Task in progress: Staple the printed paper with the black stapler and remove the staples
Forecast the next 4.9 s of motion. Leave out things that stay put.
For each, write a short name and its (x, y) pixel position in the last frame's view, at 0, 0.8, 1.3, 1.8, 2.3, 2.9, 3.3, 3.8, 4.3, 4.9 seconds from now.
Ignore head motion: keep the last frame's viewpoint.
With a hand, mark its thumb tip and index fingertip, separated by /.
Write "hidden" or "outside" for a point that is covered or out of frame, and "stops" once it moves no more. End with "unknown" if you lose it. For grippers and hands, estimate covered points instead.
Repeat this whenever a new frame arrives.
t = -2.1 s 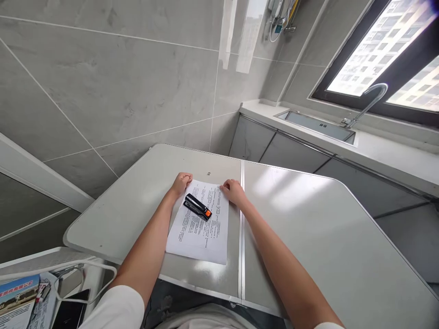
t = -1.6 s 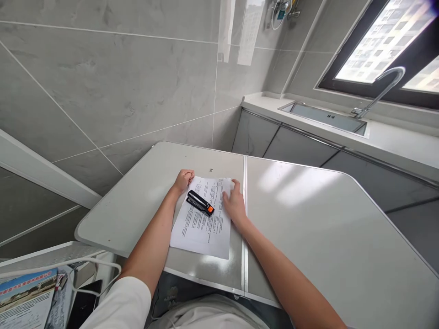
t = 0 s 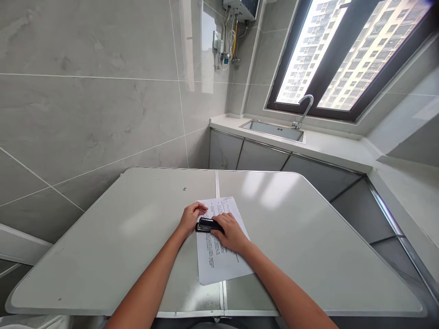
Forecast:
black stapler with orange end: (209, 226) (218, 226) stops
left hand: (201, 210)/(206, 209) (206, 212)/(212, 209) (208, 214)/(213, 211) (208, 214)/(214, 211) (209, 214)/(214, 211) (208, 214)/(213, 211) (208, 214)/(213, 211) (208, 214)/(213, 211) (208, 214)/(213, 211) (204, 225)/(211, 218)
right hand: (213, 230)/(211, 223) (221, 230)/(217, 221) (244, 206)/(239, 205) (243, 207)/(237, 201) (244, 207)/(236, 200) (236, 208)/(231, 201) (233, 208)/(231, 200) (234, 207)/(232, 201) (239, 203)/(236, 196) (220, 231)/(217, 223)

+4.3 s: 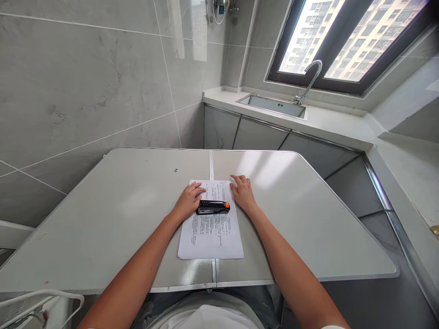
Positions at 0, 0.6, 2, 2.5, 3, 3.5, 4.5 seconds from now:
black stapler with orange end: (213, 207) (210, 207) (215, 204) (216, 204) (214, 203) (213, 195) (210, 198)
left hand: (200, 196)/(206, 193) (196, 207)/(203, 200) (202, 212)/(199, 207) (202, 214)/(198, 206) (202, 213)/(199, 207) (198, 194)/(202, 183) (197, 199)/(203, 192)
right hand: (232, 183)/(230, 176) (212, 212)/(209, 204) (232, 200)/(236, 208) (232, 200)/(240, 208) (211, 208)/(213, 202) (224, 199)/(210, 195) (216, 203)/(205, 202)

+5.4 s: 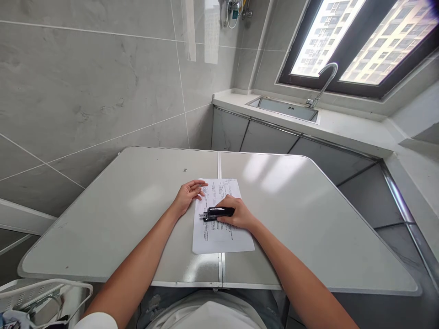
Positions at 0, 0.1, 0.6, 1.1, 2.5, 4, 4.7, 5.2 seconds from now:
black stapler with orange end: (218, 213) (218, 212) (217, 212) (215, 210) (218, 211) (214, 202) (221, 193) (221, 196)
left hand: (203, 187)/(205, 183) (203, 187)/(205, 185) (208, 191)/(211, 184) (211, 196)/(213, 188) (190, 183)/(192, 185) (198, 177)/(197, 176) (207, 187)/(207, 181) (209, 193)/(209, 188)
right hand: (217, 218)/(215, 211) (217, 217)/(216, 210) (221, 205)/(213, 196) (219, 207)/(209, 201) (260, 188)/(255, 180) (218, 202)/(213, 196) (223, 191)/(221, 187) (222, 194)/(220, 189)

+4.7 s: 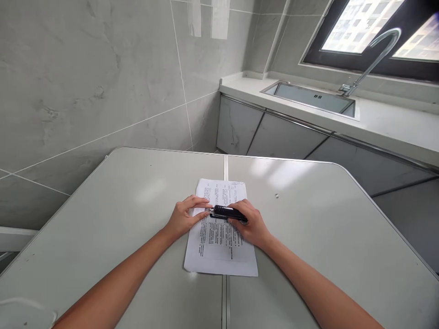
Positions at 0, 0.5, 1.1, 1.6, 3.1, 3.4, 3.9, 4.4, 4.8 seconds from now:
black stapler with orange end: (227, 213) (226, 217) (225, 216) (222, 225) (224, 221) (225, 222) (223, 218) (257, 190) (258, 198)
small strip of metal staples: (277, 196) (277, 196) (277, 196) (277, 196) hidden (252, 170) stops
left hand: (209, 212)/(209, 202) (211, 218)/(212, 210) (204, 217)/(206, 218) (207, 216)/(206, 218) (214, 222)/(213, 217) (215, 224)/(215, 215) (214, 233)/(216, 214) (215, 233)/(215, 214) (215, 229)/(213, 214)
right hand: (229, 217)/(227, 211) (229, 220)/(225, 213) (228, 220)/(225, 213) (225, 227)/(222, 221) (253, 168)/(248, 169) (258, 172)/(252, 174) (228, 219)/(221, 207) (261, 194)/(256, 184) (255, 200)/(251, 192)

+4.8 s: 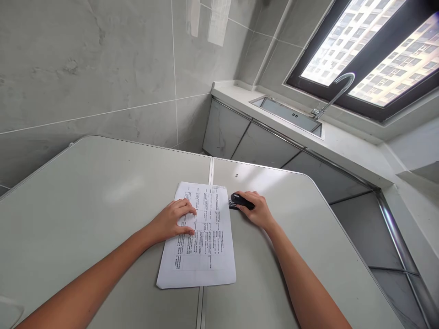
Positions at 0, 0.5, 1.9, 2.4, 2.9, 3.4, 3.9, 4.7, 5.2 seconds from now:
black stapler with orange end: (241, 202) (232, 198) (228, 198) (229, 199) (228, 199) (240, 193) (200, 233) (247, 237) (250, 241)
printed white paper sheets: (199, 235) (199, 247) (202, 249) (202, 248) (202, 248) (202, 248) (202, 248) (248, 251) (249, 251)
left hand: (197, 233)/(195, 217) (195, 243)/(207, 216) (195, 238)/(208, 220) unknown
right hand: (238, 204)/(235, 196) (234, 201)/(230, 192) (231, 202)/(223, 194) (231, 201)/(223, 195) (232, 204)/(219, 196) (240, 196)/(243, 195) (204, 239)/(209, 239) (247, 242)/(254, 240) (282, 188)/(286, 202)

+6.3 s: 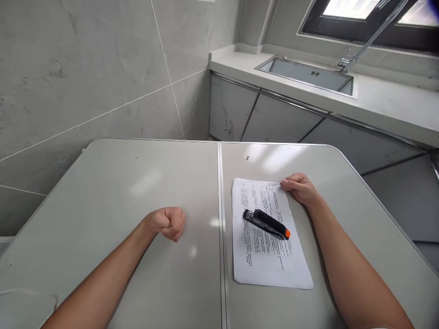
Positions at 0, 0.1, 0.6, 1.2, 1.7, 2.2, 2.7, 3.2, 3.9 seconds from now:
black stapler with orange end: (267, 224) (267, 224) (267, 224) (267, 224) (267, 224) (265, 223) (242, 227) (210, 229) (160, 231)
printed white paper sheets: (268, 233) (268, 233) (268, 233) (268, 233) (268, 233) (267, 234) (248, 239) (223, 244) (175, 248)
left hand: (172, 233)/(163, 226) (176, 241)/(164, 233) (185, 249)/(169, 239) (184, 249)/(171, 237) (181, 248)/(174, 240) (179, 248)/(172, 241) (171, 239)/(166, 234) (165, 223)/(161, 218) (141, 180)/(132, 185)
right hand: (282, 182)/(301, 188) (283, 181)/(302, 188) (282, 182)/(300, 189) (281, 183)/(300, 188) (279, 182)/(299, 188) (258, 230)/(262, 222) (235, 233)/(235, 229) (208, 239)/(212, 234) (154, 243)/(158, 236)

